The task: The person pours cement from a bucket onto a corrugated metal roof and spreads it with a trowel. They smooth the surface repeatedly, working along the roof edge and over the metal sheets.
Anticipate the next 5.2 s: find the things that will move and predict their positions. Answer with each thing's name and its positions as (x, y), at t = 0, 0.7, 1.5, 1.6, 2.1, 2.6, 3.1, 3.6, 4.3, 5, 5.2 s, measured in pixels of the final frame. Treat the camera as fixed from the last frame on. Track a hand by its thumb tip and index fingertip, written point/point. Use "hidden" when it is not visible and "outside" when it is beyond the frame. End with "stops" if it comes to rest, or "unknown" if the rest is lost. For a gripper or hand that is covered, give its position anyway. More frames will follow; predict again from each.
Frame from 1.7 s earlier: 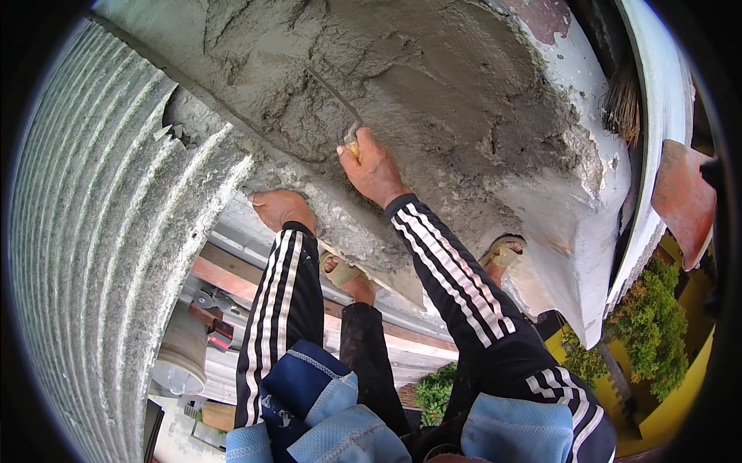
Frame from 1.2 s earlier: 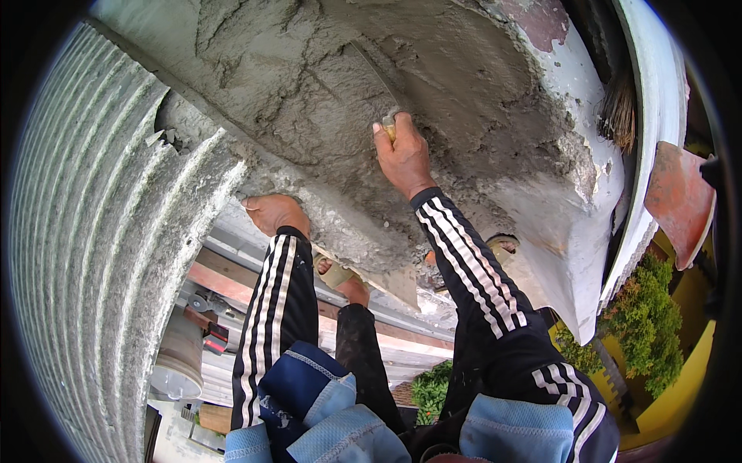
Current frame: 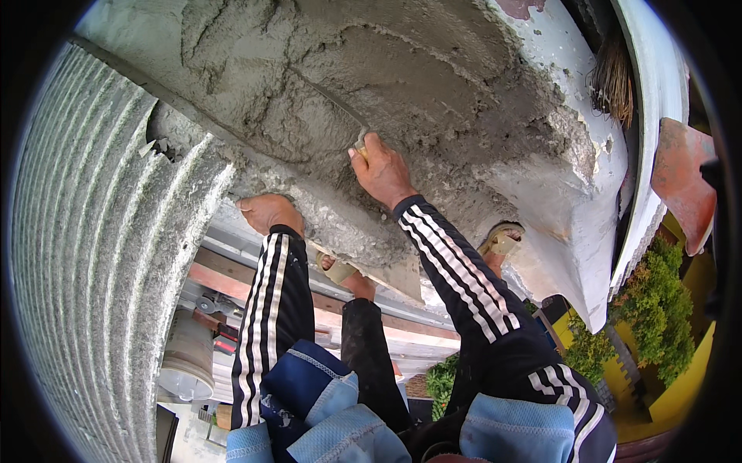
steel trowel with wooden handle: (337, 110) (295, 72) (369, 218) (377, 292) (488, 210) (432, 162) (476, 152) (554, 192) (440, 130) (515, 205) (522, 188)
right hand: (357, 154)/(372, 149) (298, 119)/(316, 116) (416, 267)/(423, 252) (439, 317)/(435, 311) (498, 269)/(499, 257) (425, 192)/(438, 197) (465, 197)/(481, 213) (530, 239)/(528, 241) (436, 177)/(454, 184) (502, 250)/(511, 251) (509, 239)/(519, 243)

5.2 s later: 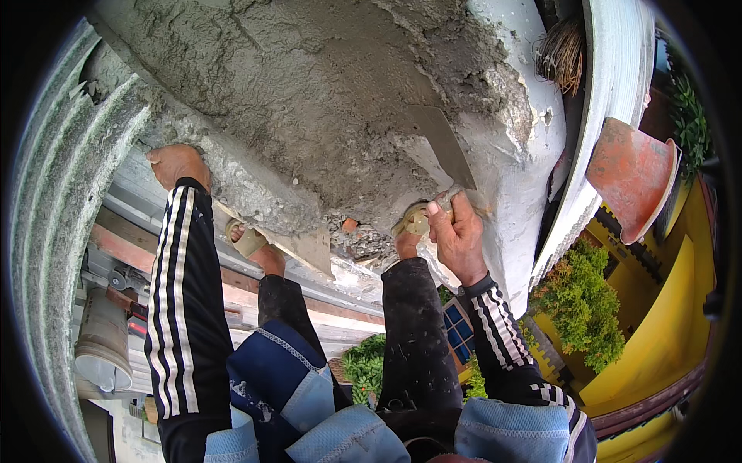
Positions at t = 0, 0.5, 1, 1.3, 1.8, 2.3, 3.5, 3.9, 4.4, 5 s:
steel trowel with wooden handle: (448, 160) (286, 80) (241, 112) (292, 229) (418, 166) (457, 90) (486, 114) (475, 122) (490, 187) (484, 177)
right hand: (428, 210)/(439, 216) (293, 126)/(308, 123) (262, 146)/(270, 146) (361, 266)/(361, 266) (432, 244)/(435, 229) (437, 165)/(461, 153) (446, 193)/(462, 182) (450, 200)/(458, 193) (454, 229)/(461, 227) (445, 223)/(460, 224)

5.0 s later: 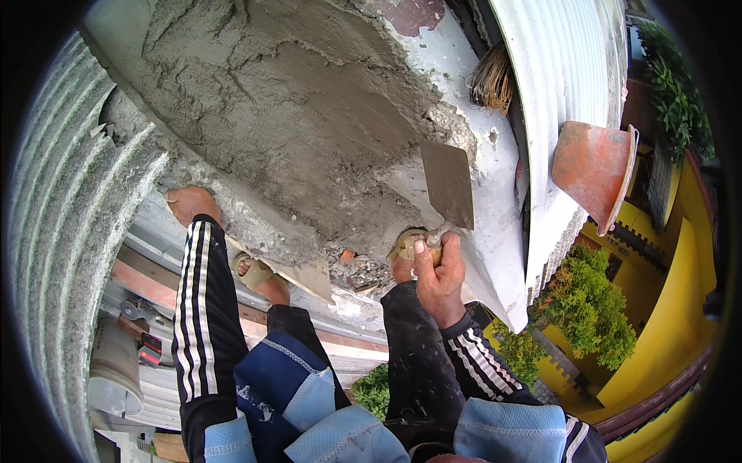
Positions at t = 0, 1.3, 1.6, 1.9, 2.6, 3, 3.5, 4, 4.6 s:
steel trowel with wooden handle: (448, 197) (329, 179) (160, 70) (185, 103) (171, 97) (280, 187) (306, 182) (203, 46) (164, 14)
left hand: (166, 196)/(178, 198) (171, 194)/(178, 197) (173, 192)/(170, 196) (174, 193)/(171, 198) (173, 195)/(179, 200) (174, 197)/(181, 202) (174, 198)/(182, 202) (176, 196)/(181, 202) (187, 189)/(179, 194)
right hand: (418, 239)/(432, 239) (336, 225)/(343, 217) (179, 92)/(194, 89) (209, 112)/(218, 115) (193, 127)/(199, 120) (307, 210)/(310, 194) (314, 219)/(328, 214) (220, 75)/(231, 77) (190, 19)/(204, 7)

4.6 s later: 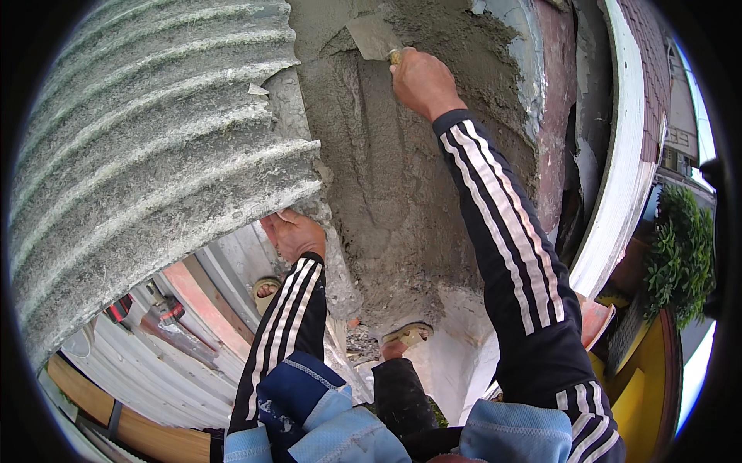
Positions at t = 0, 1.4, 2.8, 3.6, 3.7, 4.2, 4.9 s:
steel trowel with wooden handle: (377, 39) (402, 115) (386, 284) (371, 183) (376, 220) (370, 243) (375, 287)
left hand: (283, 206)/(265, 200) (277, 204)/(272, 203) (274, 204)/(259, 205) (273, 206)/(265, 207) (274, 205)/(265, 207) (265, 200)/(259, 203) (251, 194)/(253, 197)
right hand: (395, 71)/(407, 68) (417, 160)/(428, 148) (394, 318)/(404, 305) (390, 223)/(398, 209) (393, 260)/(401, 243) (381, 288)/(389, 277) (385, 326)/(393, 313)

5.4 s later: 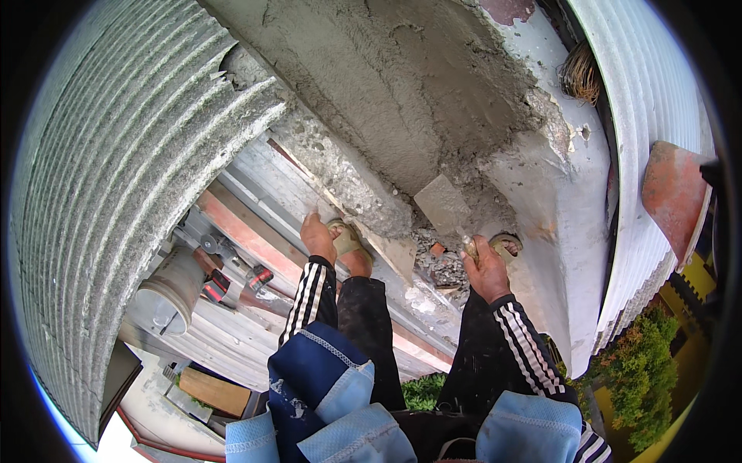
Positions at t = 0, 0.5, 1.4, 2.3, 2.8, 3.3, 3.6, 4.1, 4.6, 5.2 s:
steel trowel with wooden handle: (448, 211) (411, 204) (409, 196) (373, 179) (387, 198) (429, 212) (417, 203) (438, 177) (335, 174) (344, 137)
left hand: (313, 213)/(315, 206) (333, 240)/(337, 237) (395, 269)/(380, 254) (329, 189)/(325, 185) (333, 224)/(323, 216) (435, 287)/(431, 285) (441, 299)/(441, 307) (443, 297)/(445, 302) (445, 282)/(443, 296) (448, 274)/(449, 295)
right hand: (466, 256)/(475, 241) (424, 239)/(429, 230) (432, 231)/(438, 222) (404, 211)/(420, 205) (408, 235)/(421, 230) (441, 239)/(441, 238) (435, 229)/(438, 227) (449, 209)/(458, 203) (356, 196)/(357, 207) (370, 169)/(384, 162)

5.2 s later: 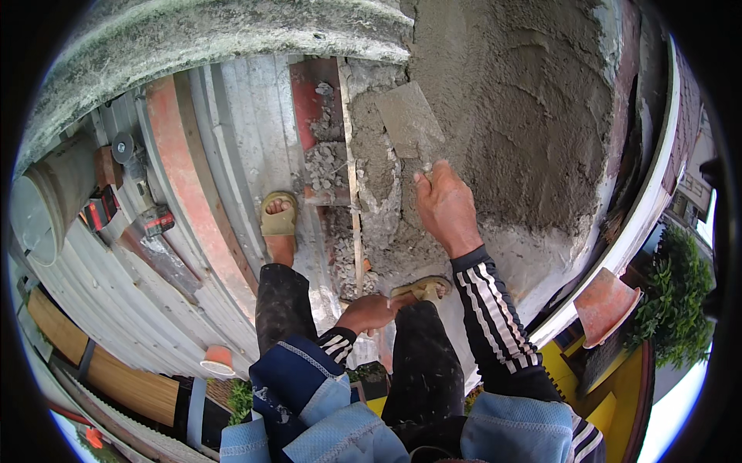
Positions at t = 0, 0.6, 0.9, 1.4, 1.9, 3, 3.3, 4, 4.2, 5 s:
steel trowel with wooden handle: (413, 128) (392, 160) (415, 237) (442, 194) (409, 188) (395, 188) (390, 190) (371, 177) (410, 203) (452, 136)
left hand: (406, 301)/(390, 319) (394, 308)/(389, 315) (385, 315)/(377, 321) (380, 321)/(371, 324) stops
right hand: (420, 176)/(434, 179) (404, 212)/(420, 217) (420, 279)/(429, 277) (428, 232)/(439, 226) (400, 227)/(406, 219) (411, 225)/(400, 225) (398, 243)/(396, 237) (380, 223)/(390, 227) (411, 248)/(420, 248) (436, 165)/(438, 169)

